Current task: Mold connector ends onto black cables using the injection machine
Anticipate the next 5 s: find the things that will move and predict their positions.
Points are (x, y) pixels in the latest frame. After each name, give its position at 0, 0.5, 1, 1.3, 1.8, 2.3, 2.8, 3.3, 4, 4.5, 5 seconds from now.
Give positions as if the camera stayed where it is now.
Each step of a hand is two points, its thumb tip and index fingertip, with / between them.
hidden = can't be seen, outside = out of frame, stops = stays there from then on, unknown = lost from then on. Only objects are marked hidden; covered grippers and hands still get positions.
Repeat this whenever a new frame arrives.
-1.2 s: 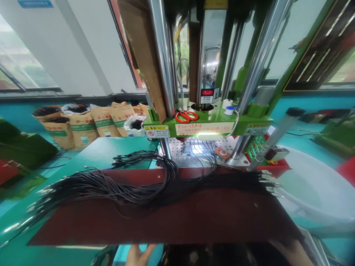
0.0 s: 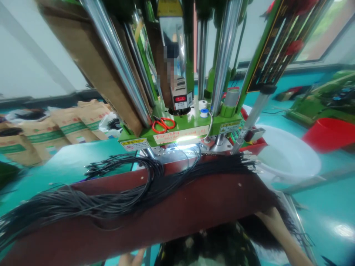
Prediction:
bunch of black cables with metal plugs: hidden hidden hidden hidden (223, 163) (234, 170) (254, 188) (250, 172) (259, 182) (265, 183) (290, 248)
left hand: (145, 235)/(141, 235) (148, 235)/(141, 229) outside/(190, 237) (216, 176)/(216, 166) (217, 168)/(216, 166) (228, 175)/(225, 178) (244, 192)/(238, 198) (242, 177)/(236, 183) (248, 191)/(239, 189) (254, 175)/(243, 183) (248, 168)/(241, 172)
right hand: (253, 205)/(253, 200) (251, 206)/(252, 195) (259, 202)/(256, 191) (265, 202)/(260, 193) (281, 205)/(274, 195) (274, 193)/(268, 184) (276, 180)/(272, 166) (284, 179)/(288, 164) (288, 175)/(282, 169) (296, 188)/(288, 188) outside

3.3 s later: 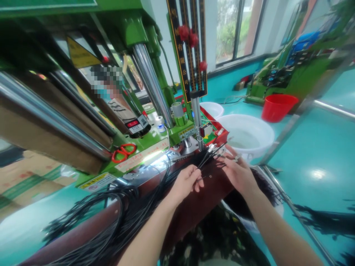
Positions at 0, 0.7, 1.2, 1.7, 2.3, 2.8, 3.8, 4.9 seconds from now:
bunch of black cables with metal plugs: (205, 163) (212, 169) (216, 168) (227, 215) (213, 186) (225, 171) (224, 173) (237, 172)
left hand: (200, 169)/(198, 177) (208, 180)/(202, 182) (208, 164)/(204, 174) (204, 160)/(201, 165) (212, 191)/(215, 193) (219, 173)/(223, 181) (217, 168)/(218, 176) (237, 170)/(237, 181)
right hand: (227, 159)/(229, 145) (227, 154)/(224, 151) (232, 163)/(228, 166) (251, 214)/(245, 228) (216, 176)/(207, 171) (235, 160)/(228, 153) (232, 157)/(230, 161) (239, 158)/(232, 157)

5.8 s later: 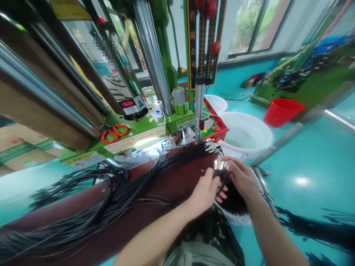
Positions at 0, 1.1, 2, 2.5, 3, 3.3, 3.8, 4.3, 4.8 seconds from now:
bunch of black cables with metal plugs: (220, 176) (174, 180) (175, 182) (183, 180) (185, 182) (183, 182) (183, 183) (181, 185) (180, 184)
slotted metal jig bar: hidden (175, 145) (176, 154) (188, 157) stops
left hand: (220, 176)/(219, 179) (176, 173)/(178, 175) (179, 173)/(181, 176) (190, 172)/(189, 177) (194, 173)/(189, 179) (186, 169)/(186, 174) (192, 171)/(187, 175) (188, 170)/(185, 177) (183, 166)/(183, 172)
right hand: (228, 161)/(223, 158) (182, 146)/(177, 145) (186, 158)/(185, 155) (194, 165)/(193, 167) (195, 166)/(192, 161) (196, 166)/(193, 159) (197, 165)/(193, 160) (193, 169)/(191, 162) (196, 166)/(193, 161)

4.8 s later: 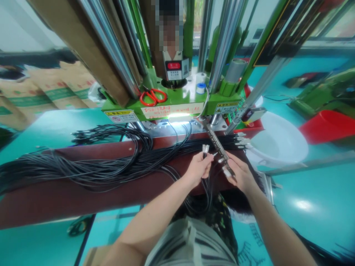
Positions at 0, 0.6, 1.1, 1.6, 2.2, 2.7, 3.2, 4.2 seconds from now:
slotted metal jig bar: (219, 148) (212, 148) (214, 149) (212, 150) (212, 152) stops
left hand: (215, 154)/(210, 160) (213, 154)/(209, 161) (209, 150)/(204, 158) (208, 151)/(204, 159) (198, 145)/(197, 152) (203, 148)/(199, 157) (195, 144)/(195, 153) (197, 147)/(197, 148)

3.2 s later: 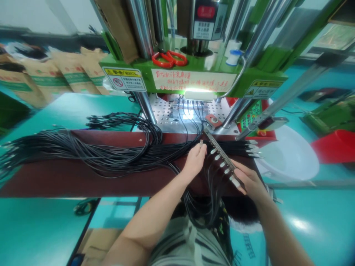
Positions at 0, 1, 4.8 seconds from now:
bunch of black cables with metal plugs: (212, 173) (212, 172) (212, 165)
bunch of black cables with molded ends: (192, 120) (192, 120) (205, 128)
left hand: (207, 145)/(206, 155) (209, 148)/(208, 150) (209, 116)/(217, 117)
right hand: (233, 168)/(225, 159) (232, 166)/(226, 159) (219, 96)/(215, 99)

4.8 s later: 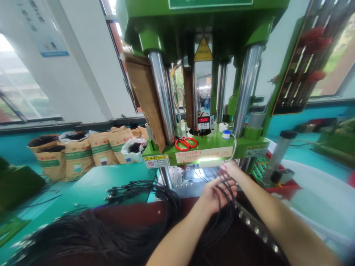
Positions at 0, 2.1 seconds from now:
bunch of black cables with metal plugs: (243, 240) (248, 246)
bunch of black cables with molded ends: (222, 192) outside
slotted metal jig bar: (258, 230) (252, 223)
left hand: (221, 178)/(228, 177) (228, 257)/(227, 246)
right hand: (222, 154)/(220, 157) (282, 233)/(275, 230)

